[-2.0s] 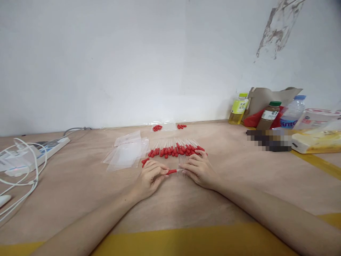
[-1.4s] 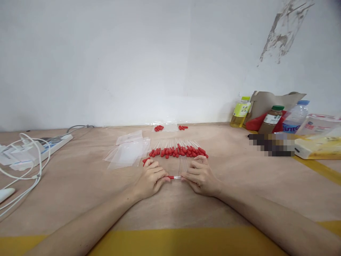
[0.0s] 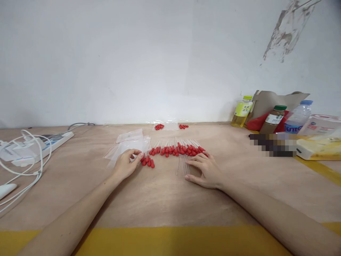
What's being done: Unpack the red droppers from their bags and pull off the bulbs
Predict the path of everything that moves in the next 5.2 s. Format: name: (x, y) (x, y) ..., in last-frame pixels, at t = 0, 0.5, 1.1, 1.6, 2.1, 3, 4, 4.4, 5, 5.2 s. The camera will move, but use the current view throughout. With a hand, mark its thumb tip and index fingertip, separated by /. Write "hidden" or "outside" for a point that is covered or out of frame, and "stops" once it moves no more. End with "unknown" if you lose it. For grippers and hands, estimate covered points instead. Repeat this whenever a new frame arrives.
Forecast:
red rubber dropper bulb: (152, 151) (153, 150) (153, 151) (164, 163) (168, 170) (133, 146) (137, 160) stops
clear glass dropper tube: (157, 144) (158, 144) (158, 144) (179, 157) (182, 171) (192, 157) (187, 164) hidden hidden hidden
red rubber dropper bulb: (153, 150) (153, 150) (153, 150) (153, 150) (153, 150) (153, 150) (153, 150) (151, 151) (159, 164) (165, 169)
clear glass dropper tube: hidden hidden hidden hidden hidden hidden hidden (156, 145) (176, 165) (181, 170)
left hand: (143, 154)/(141, 154) (156, 153)/(152, 151) (156, 147)/(151, 150) (161, 166)/(160, 165) (170, 176)/(169, 169) (134, 149)/(136, 145) (152, 148)/(148, 149) (155, 150)/(149, 153) (160, 166)/(161, 164) (166, 172)/(167, 171)
right hand: (188, 178)/(186, 164) (188, 175)/(184, 162) (185, 182)/(184, 159) (190, 166)/(192, 149) (184, 171)/(181, 170) (196, 159)/(193, 159) (187, 174)/(186, 160) (189, 167)/(187, 160) (191, 166)/(189, 154) (184, 174)/(181, 168)

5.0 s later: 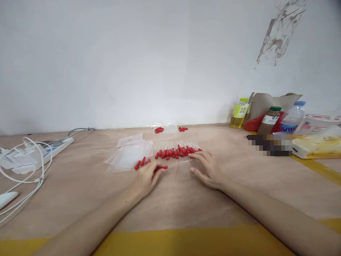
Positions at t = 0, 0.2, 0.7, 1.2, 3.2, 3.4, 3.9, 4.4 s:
red rubber dropper bulb: (163, 168) (168, 173) (172, 178) (149, 161) hidden hidden hidden hidden
clear glass dropper tube: (177, 168) (182, 173) (184, 178) (193, 165) (186, 168) hidden hidden hidden
red rubber dropper bulb: (157, 156) (157, 156) (157, 156) (157, 156) (155, 153) (155, 147) (168, 169) (170, 174)
clear glass dropper tube: hidden hidden hidden hidden (158, 146) (162, 143) (180, 169) (181, 174)
left hand: (162, 169)/(162, 168) (168, 175)/(168, 174) (169, 178)/(170, 179) (148, 166)/(154, 166) (157, 149)/(153, 151) (155, 151)/(155, 152) (167, 170)/(170, 168) (170, 175)/(168, 176)
right hand: (192, 169)/(189, 156) (185, 176)/(182, 170) (186, 177)/(186, 179) (195, 167)/(194, 172) (185, 164)/(185, 161) (193, 153)/(192, 151) (180, 172)/(178, 169) (182, 174)/(182, 176)

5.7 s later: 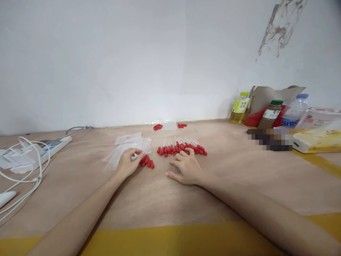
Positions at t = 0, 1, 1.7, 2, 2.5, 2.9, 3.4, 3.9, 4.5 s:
red rubber dropper bulb: (159, 150) (160, 149) (168, 166) (171, 169) (170, 175) (170, 177) (136, 147) (141, 152) (139, 155)
clear glass dropper tube: hidden (164, 143) (182, 166) (183, 169) (182, 175) (181, 177) (194, 149) (188, 158) (182, 165)
left hand: (143, 153)/(143, 155) (165, 152)/(164, 150) (162, 168)/(168, 164) (168, 173)/(173, 166) (170, 176)/(168, 177) (169, 177)/(166, 181) (135, 150)/(139, 147) (142, 152)/(140, 151) (138, 149)/(138, 154)
right hand: (167, 174)/(173, 167) (186, 188)/(183, 159) (186, 169)/(184, 153) (182, 170)/(180, 169) (182, 175)/(180, 175) (183, 176)/(182, 178) (197, 152)/(194, 150) (188, 159)/(187, 159) (182, 168)/(184, 161)

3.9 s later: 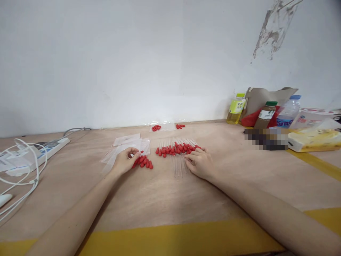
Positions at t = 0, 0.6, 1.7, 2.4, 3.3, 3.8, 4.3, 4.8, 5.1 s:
clear glass dropper tube: (186, 158) (180, 165) hidden hidden hidden hidden hidden hidden hidden
red rubber dropper bulb: (157, 151) (157, 151) (157, 151) (168, 169) (155, 167) (134, 147) (134, 152) stops
clear glass dropper tube: hidden hidden (160, 145) (180, 169) (190, 163) (183, 156) (171, 164) (172, 167) hidden
left hand: (141, 153)/(138, 152) (136, 150)/(136, 155) (160, 141)/(158, 139) (169, 171)/(170, 169) (159, 171)/(162, 173) (133, 148)/(133, 145) (137, 151)/(136, 153) (135, 150)/(135, 152) (133, 148)/(133, 150)
right hand: (186, 159)/(185, 159) (180, 168)/(182, 162) (194, 156)/(194, 159) (182, 170)/(179, 168) (191, 165)/(191, 169) (185, 159)/(183, 158) (165, 167)/(167, 168) (174, 160)/(177, 160) (189, 158)/(188, 149)

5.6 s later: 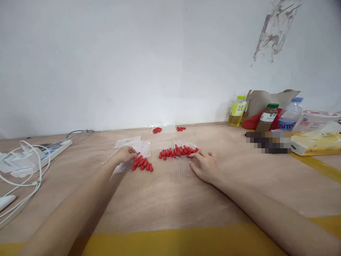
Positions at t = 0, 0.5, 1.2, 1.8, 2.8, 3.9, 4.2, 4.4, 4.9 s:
red rubber dropper bulb: (160, 155) (160, 155) (164, 149) (170, 172) (158, 170) (141, 155) (139, 156) (138, 157) hidden
clear glass dropper tube: hidden hidden (168, 144) (182, 171) (190, 164) (169, 164) (170, 168) (170, 168) hidden
left hand: (138, 154)/(135, 154) (150, 153)/(145, 152) (168, 149)/(167, 147) (166, 175)/(167, 172) (157, 171)/(161, 171) (143, 155)/(141, 154) (139, 153)/(139, 157) (138, 153)/(138, 155) (163, 155)/(159, 155)
right hand: (192, 161)/(190, 158) (192, 161)/(190, 158) (192, 162)/(190, 160) (183, 171)/(179, 165) (192, 164)/(190, 165) (167, 167)/(167, 168) (161, 177)/(169, 171) (160, 176)/(168, 171) (200, 148)/(203, 154)

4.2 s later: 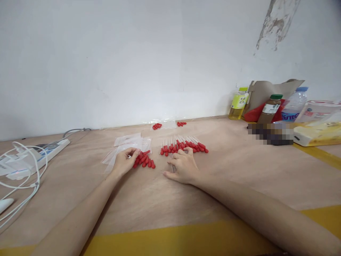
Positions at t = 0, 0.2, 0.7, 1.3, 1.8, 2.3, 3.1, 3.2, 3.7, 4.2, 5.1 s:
red rubber dropper bulb: hidden hidden (163, 150) (163, 148) (174, 169) (175, 173) (153, 150) (142, 145) (143, 151) (145, 155) (146, 153)
clear glass dropper tube: hidden hidden hidden (168, 141) (186, 168) (186, 173) (193, 154) (191, 153) (187, 160) (185, 165) (187, 164)
left hand: (140, 151)/(140, 154) (138, 150)/(138, 153) (165, 152)/(161, 152) (163, 149)/(159, 152) (170, 171)/(169, 171) (176, 175)/(174, 174) (150, 154)/(154, 148) (140, 147)/(143, 143) (144, 154)/(142, 151) (151, 157)/(151, 157) (188, 180)/(180, 159)
right hand: (164, 174)/(171, 168) (163, 173)/(171, 167) (203, 143)/(205, 148) (206, 148)/(204, 148) (186, 173)/(183, 165) (186, 172)/(184, 173) (196, 156)/(191, 154) (196, 155)/(191, 153) (189, 162)/(187, 158) (186, 170)/(185, 159) (192, 183)/(188, 152)

